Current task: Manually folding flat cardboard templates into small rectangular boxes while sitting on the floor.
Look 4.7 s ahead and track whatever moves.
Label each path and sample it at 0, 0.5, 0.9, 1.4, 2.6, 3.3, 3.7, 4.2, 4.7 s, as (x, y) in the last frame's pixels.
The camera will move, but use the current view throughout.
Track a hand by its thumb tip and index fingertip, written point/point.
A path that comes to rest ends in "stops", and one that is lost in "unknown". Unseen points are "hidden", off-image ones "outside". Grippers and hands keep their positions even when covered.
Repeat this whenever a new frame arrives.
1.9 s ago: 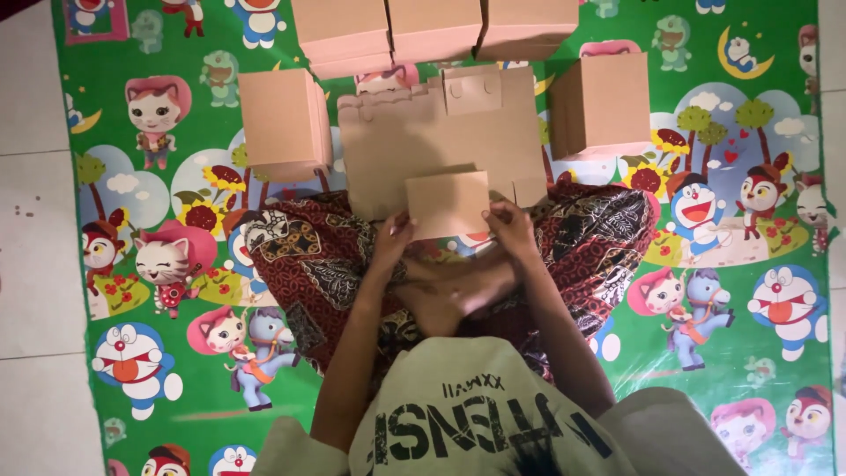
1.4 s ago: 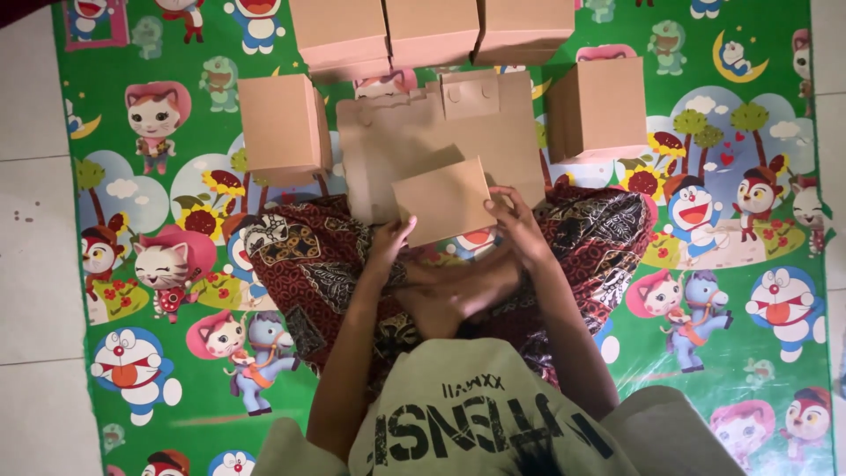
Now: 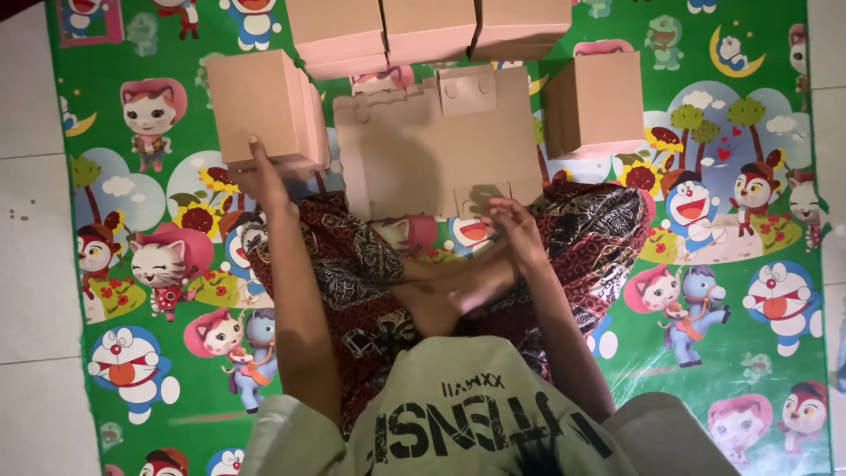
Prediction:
brown cardboard box template: (439, 145) (439, 145) (439, 145) (440, 148) (448, 144) (446, 145) (428, 144) (418, 147) (430, 150)
left hand: (256, 126)/(236, 154) (255, 132)/(235, 152) (229, 168)/(210, 187) (428, 235)/(413, 186) (425, 207)/(410, 183) (461, 218)/(454, 180) (445, 237)/(440, 187) (436, 238)/(442, 186) (452, 237)/(444, 189)
right hand: (490, 213)/(488, 198) (491, 213)/(487, 201) (491, 201)/(507, 175) (496, 194)/(525, 157) (518, 166)/(519, 160) (525, 170)/(526, 155) (466, 179)/(483, 157) (487, 115)/(489, 96) (489, 175)/(520, 155)

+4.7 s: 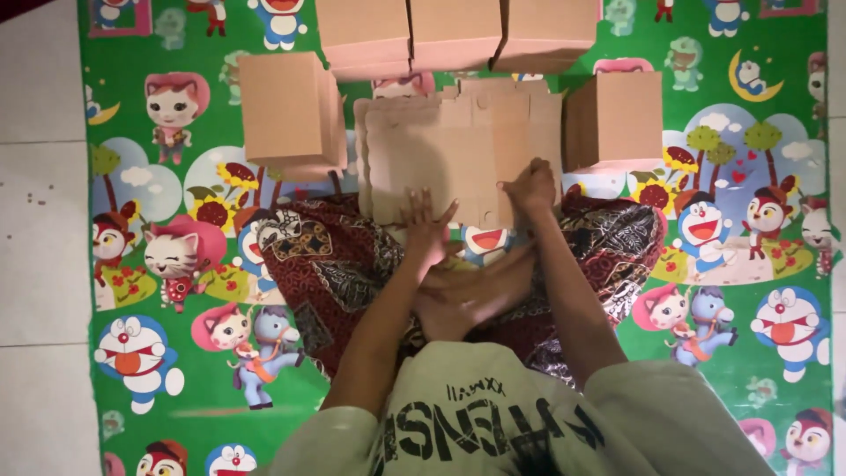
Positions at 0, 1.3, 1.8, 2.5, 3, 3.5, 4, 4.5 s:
brown cardboard box template: (447, 161) (427, 170) (419, 175) (417, 169) (418, 173) (417, 173) (426, 158) (424, 152)
left hand: (464, 248)/(457, 200) (438, 212)/(435, 189) (432, 202)/(434, 215) (405, 202)/(390, 185) (394, 170)/(396, 136) (408, 210)/(403, 196) (415, 188)/(401, 182) (414, 207)/(410, 195)
right hand: (503, 188)/(534, 168) (449, 215)/(458, 186) (416, 184)/(418, 146) (432, 178)/(417, 135) (446, 203)/(423, 148) (444, 203)/(427, 151) (440, 170)/(449, 139) (437, 171)/(436, 144)

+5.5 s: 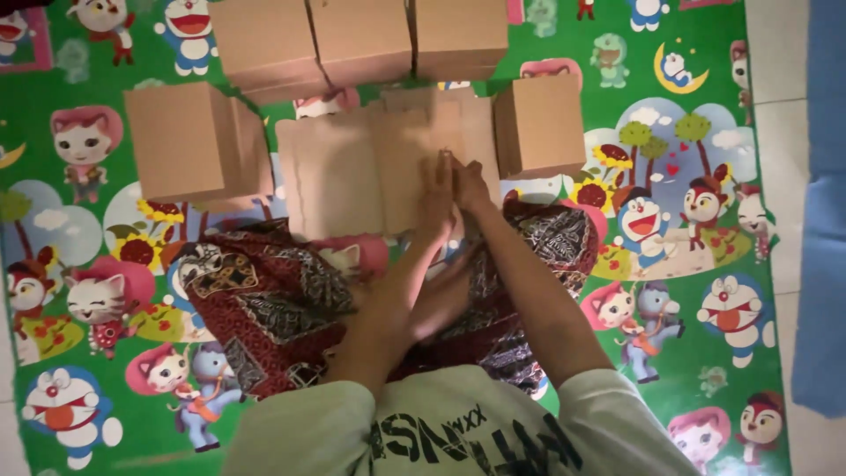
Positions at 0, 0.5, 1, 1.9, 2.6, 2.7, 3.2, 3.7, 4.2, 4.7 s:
brown cardboard box template: (419, 168) (418, 179) (427, 172) (408, 156) (417, 154) (411, 153) (407, 149) (408, 148) (415, 145) (413, 142)
left hand: (446, 214)/(442, 154) (430, 186)/(420, 138) (437, 257)/(427, 219) (439, 233)/(440, 205) (451, 192)/(443, 197) (447, 185)/(439, 196) (428, 165)/(420, 160) (426, 183)/(429, 155) (443, 188)/(441, 160) (443, 217)/(439, 185)
right hand: (444, 193)/(447, 151) (437, 159)/(464, 169) (456, 149)/(471, 167) (465, 189)/(452, 159) (515, 174)/(507, 175) (518, 171)/(512, 164) (505, 165)/(517, 155) (463, 198)/(462, 162) (459, 189)/(462, 162) (462, 216)/(449, 182)

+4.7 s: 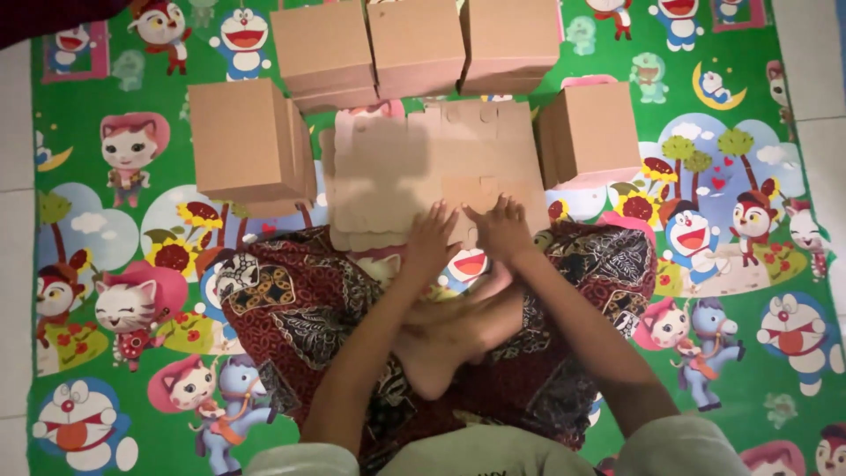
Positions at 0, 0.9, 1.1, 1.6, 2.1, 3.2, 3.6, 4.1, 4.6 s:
left hand: (461, 242)/(458, 211) (450, 254)/(447, 212) (411, 246)/(420, 204) (393, 253)/(388, 216) (384, 222)/(369, 203) (420, 257)/(409, 221) (417, 270)/(405, 219) (405, 267)/(399, 218) (409, 264)/(406, 215)
right hand: (479, 242)/(468, 208) (493, 238)/(485, 213) (488, 232)/(485, 211) (434, 250)/(432, 223) (439, 199)/(447, 183) (429, 249)/(413, 218) (427, 253)/(408, 222) (421, 246)/(400, 221) (408, 255)/(416, 231)

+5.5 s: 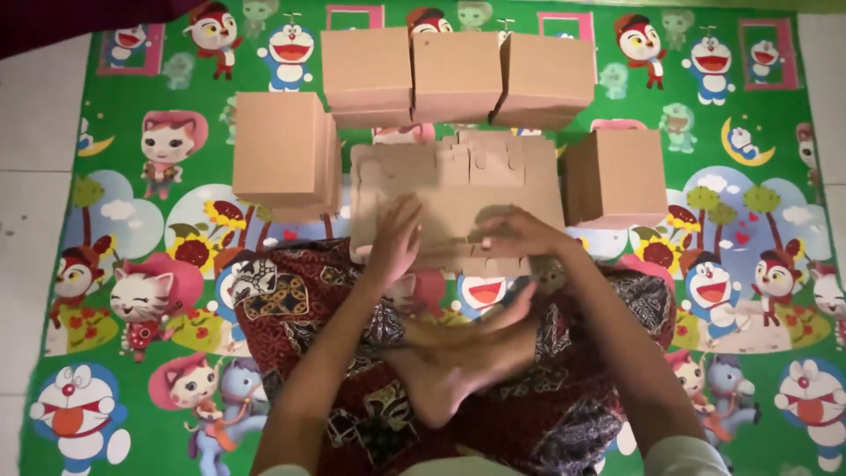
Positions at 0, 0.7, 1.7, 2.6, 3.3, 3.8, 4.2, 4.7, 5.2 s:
brown cardboard box template: (457, 201) (466, 210) (470, 189) (468, 200) (464, 211) (459, 215) (460, 221) (469, 224) (465, 216)
left hand: (419, 226)/(423, 206) (492, 186)/(499, 156) (482, 206)/(501, 186) (466, 175)/(452, 157) (438, 217)/(444, 182) (450, 242)/(449, 200) (433, 244)/(433, 205) (431, 258)/(406, 204) (494, 201)/(493, 188)
right hand: (483, 245)/(482, 234) (530, 183)/(542, 159) (519, 205)/(508, 174) (501, 218)/(487, 183) (493, 226)/(483, 191) (470, 226)/(469, 188) (462, 229)/(457, 196) (455, 232)/(450, 196) (519, 236)/(538, 255)

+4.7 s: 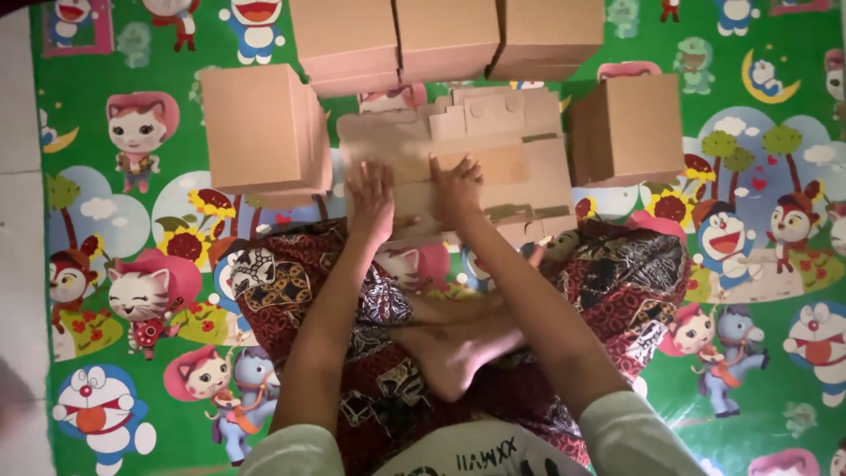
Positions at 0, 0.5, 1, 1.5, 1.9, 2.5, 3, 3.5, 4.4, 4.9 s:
brown cardboard box template: (456, 185) (450, 178) (439, 176) (502, 143) (458, 191) (438, 228) (440, 224) (442, 224) (455, 191) (488, 183)
left hand: (418, 223)/(388, 167) (480, 161)/(479, 146) (556, 192)/(548, 199) (513, 204)/(504, 195) (488, 225)/(472, 221) (492, 255)/(470, 240) (494, 266)/(471, 240) (488, 266)/(468, 241) (466, 217)/(457, 227) (502, 201)/(459, 144)
right hand: (441, 195)/(434, 156) (508, 197)/(528, 216) (517, 217)/(525, 219) (569, 212)/(580, 206) (516, 214)/(530, 216) (511, 235)/(524, 227) (516, 249)/(534, 239) (502, 263)/(507, 257) (477, 230)/(476, 234) (509, 148)/(493, 138)

